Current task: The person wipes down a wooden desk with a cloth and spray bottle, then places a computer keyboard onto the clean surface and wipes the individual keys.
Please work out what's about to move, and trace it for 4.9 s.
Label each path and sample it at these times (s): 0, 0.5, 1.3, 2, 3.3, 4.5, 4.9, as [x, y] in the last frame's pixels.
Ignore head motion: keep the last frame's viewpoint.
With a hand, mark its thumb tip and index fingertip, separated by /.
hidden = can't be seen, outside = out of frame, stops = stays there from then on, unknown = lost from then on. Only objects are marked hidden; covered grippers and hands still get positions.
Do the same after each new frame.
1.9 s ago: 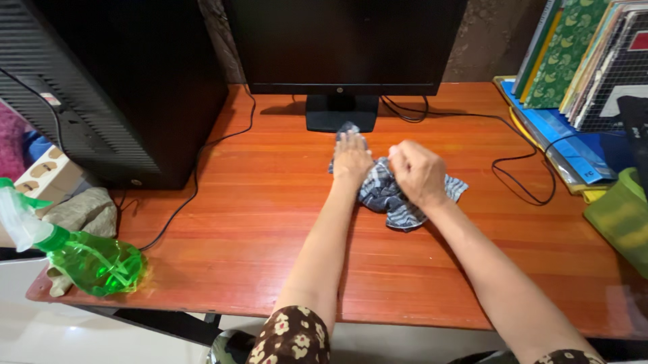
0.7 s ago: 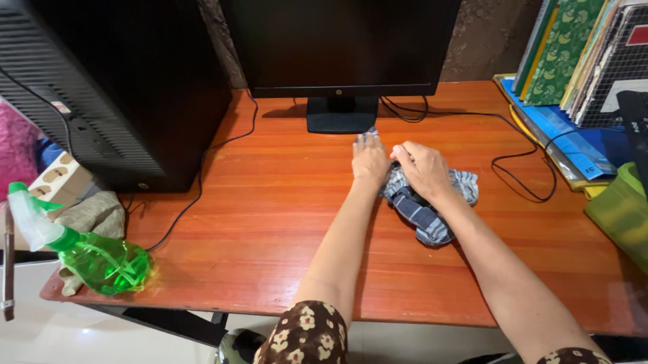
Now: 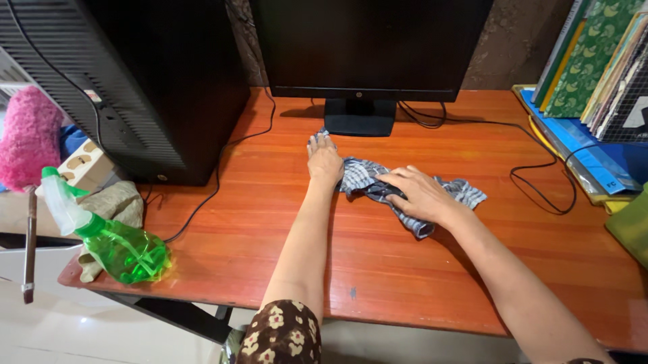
blue plaid cloth: [387, 186] [377, 212] [435, 236] [423, 231] [390, 236] [516, 240] [531, 229]
left hand: [341, 154]/[324, 136] [342, 166]/[338, 149] [444, 196]/[457, 183] [402, 179]/[393, 161] [340, 196]/[323, 175] [479, 205]/[460, 176] [498, 189]/[485, 164]
right hand: [387, 198]/[378, 175] [376, 225]/[365, 206] [431, 255]/[428, 234] [420, 249]/[411, 211] [406, 257]/[369, 239] [544, 264]/[511, 233] [558, 250]/[534, 219]

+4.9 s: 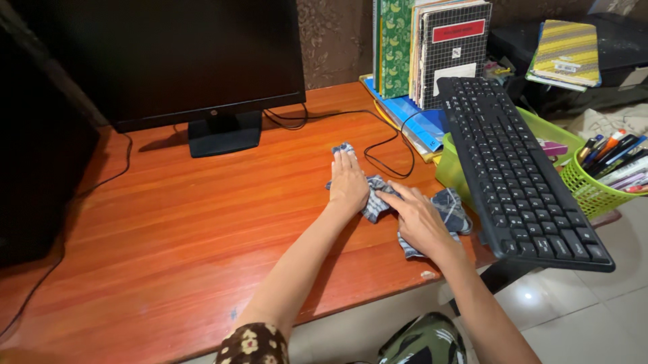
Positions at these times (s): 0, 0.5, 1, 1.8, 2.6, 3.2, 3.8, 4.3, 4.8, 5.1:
blue plaid cloth: [390, 200] [404, 182] [404, 181] [379, 183] [380, 195] [409, 205] [426, 200] [424, 209] [393, 228] [346, 231]
left hand: [364, 173]/[349, 153] [381, 145]/[373, 128] [388, 140]/[381, 123] [335, 147]/[323, 133] [340, 167]/[332, 149] [391, 174]/[384, 155] [415, 168]/[408, 147] [413, 180]/[406, 161] [367, 198]/[361, 177] [313, 203]/[304, 183]
right hand: [404, 213]/[381, 192] [392, 202]/[397, 174] [392, 202]/[396, 178] [374, 217]/[367, 201] [398, 225]/[383, 211] [438, 240]/[421, 223] [431, 228]/[429, 210] [433, 238]/[427, 225] [385, 252]/[383, 242] [333, 256]/[327, 248]

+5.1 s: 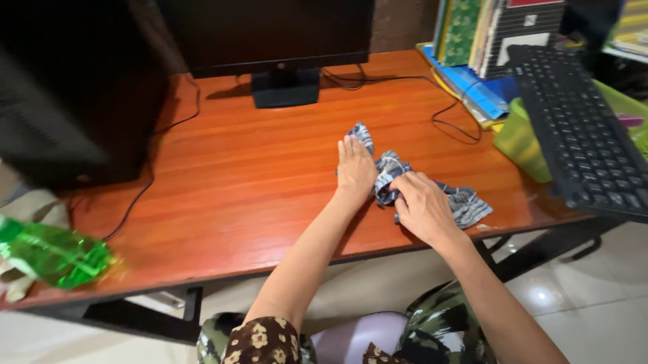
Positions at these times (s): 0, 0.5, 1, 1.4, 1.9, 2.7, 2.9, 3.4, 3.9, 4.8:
blue plaid cloth: [403, 182] [343, 183] [347, 189] [335, 178] [318, 141] [312, 136] [290, 136] [276, 129] [273, 122] [295, 125]
thin black computer cable: [154, 135] [154, 135] [154, 135] [154, 135] [154, 135] [167, 141] [162, 133] [146, 127] stops
left hand: [366, 159]/[358, 140] [294, 168]/[279, 149] [269, 166]/[264, 154] [227, 149]/[232, 144] [213, 136]/[206, 137] [181, 148]/[176, 141] [176, 148]/[170, 142] [163, 141]/[153, 134] stops
right hand: [399, 197]/[395, 189] [341, 201]/[338, 193] [267, 197]/[262, 162] [263, 166]/[243, 147] [254, 126]/[247, 103] [243, 117]/[234, 107] [214, 130]/[199, 118] [190, 125]/[183, 109] [196, 106]/[189, 89] [241, 111]/[251, 106]

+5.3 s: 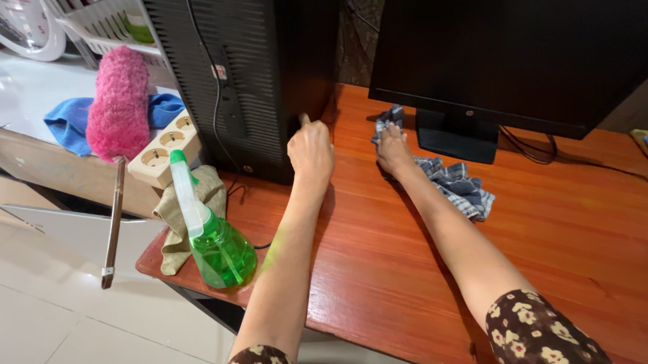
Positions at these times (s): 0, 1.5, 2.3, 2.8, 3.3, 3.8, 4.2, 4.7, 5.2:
blue plaid cloth: [440, 174] [399, 171] [403, 182] [460, 191] [487, 216] [469, 226] [412, 231] [395, 241] [413, 243]
thin black computer cable: [314, 125] [315, 121] [316, 122] [316, 133] [315, 151] stops
left hand: [317, 141]/[315, 139] [321, 135]/[316, 128] [318, 134]/[317, 129] [318, 134]/[319, 136] [326, 199]/[315, 186] [308, 209]/[308, 200] [308, 206]/[305, 191] [298, 196]/[296, 185] [332, 204]/[335, 198]
right hand: [379, 141]/[383, 131] [309, 167]/[310, 156] [341, 174]/[336, 154] [422, 177]/[427, 164] [446, 202]/[459, 186] [412, 206]/[417, 188] [323, 201]/[326, 181] [297, 237]/[293, 206] [337, 248]/[330, 223]

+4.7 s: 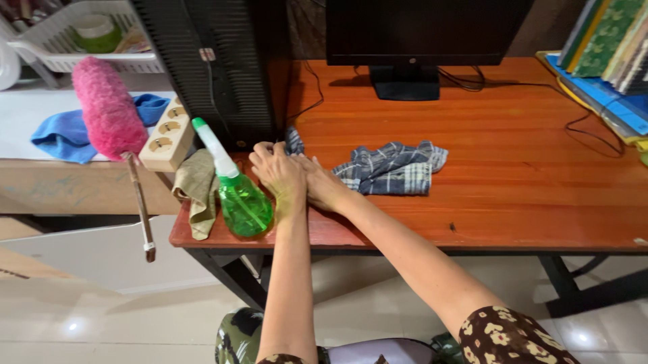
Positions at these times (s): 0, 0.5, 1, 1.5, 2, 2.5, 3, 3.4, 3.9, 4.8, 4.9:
blue plaid cloth: [377, 170] [391, 166] [447, 161] [557, 159] [551, 163] [473, 164] [382, 160] [374, 169] [389, 184] [448, 175] [434, 178]
left hand: [288, 154]/[284, 145] [319, 150]/[321, 145] [405, 168]/[404, 161] [428, 173]/[428, 159] [416, 174]/[411, 169] [319, 171]/[311, 162] [291, 171]/[285, 162] [293, 167]/[285, 154] [313, 158]/[310, 162] [326, 157]/[328, 158] [326, 156]/[328, 158]
right hand: [296, 189]/[286, 164] [332, 187]/[321, 169] [417, 173]/[410, 155] [519, 159]/[523, 146] [501, 156]/[503, 143] [396, 150]/[392, 136] [304, 162]/[294, 148] [305, 193]/[291, 175] [343, 218]/[335, 196] [403, 200]/[395, 180] [386, 206]/[374, 185]

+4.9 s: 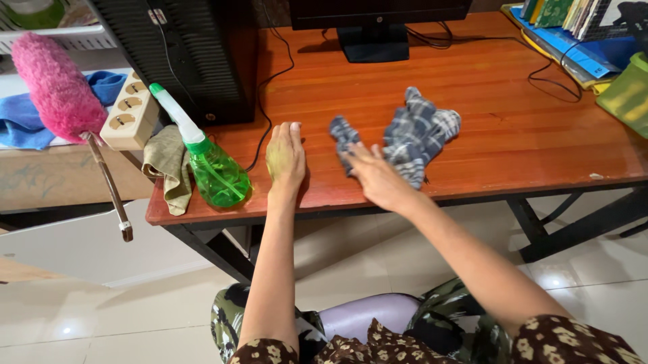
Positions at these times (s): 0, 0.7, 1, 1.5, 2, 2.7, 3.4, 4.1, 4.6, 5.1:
blue plaid cloth: [403, 140] [378, 162] [391, 154] [449, 145] [422, 153] [420, 148] [421, 148] [394, 168] [368, 161] [370, 165]
left hand: [293, 124]/[297, 126] [289, 117]/[300, 130] [295, 117]/[307, 130] [306, 119]/[318, 132] [316, 127]/[322, 134] [318, 135]/[322, 136] [348, 159]/[327, 119] [256, 121]/[267, 128] [241, 132]/[244, 120] [239, 130]/[258, 116]
right hand: [357, 172]/[345, 151] [308, 203]/[298, 188] [367, 184]/[348, 166] [421, 167]/[415, 149] [370, 173]/[345, 159] [376, 158]/[351, 145] [372, 151]/[354, 140] [327, 187]/[304, 176] [269, 148]/[265, 129] [270, 176]/[255, 147]

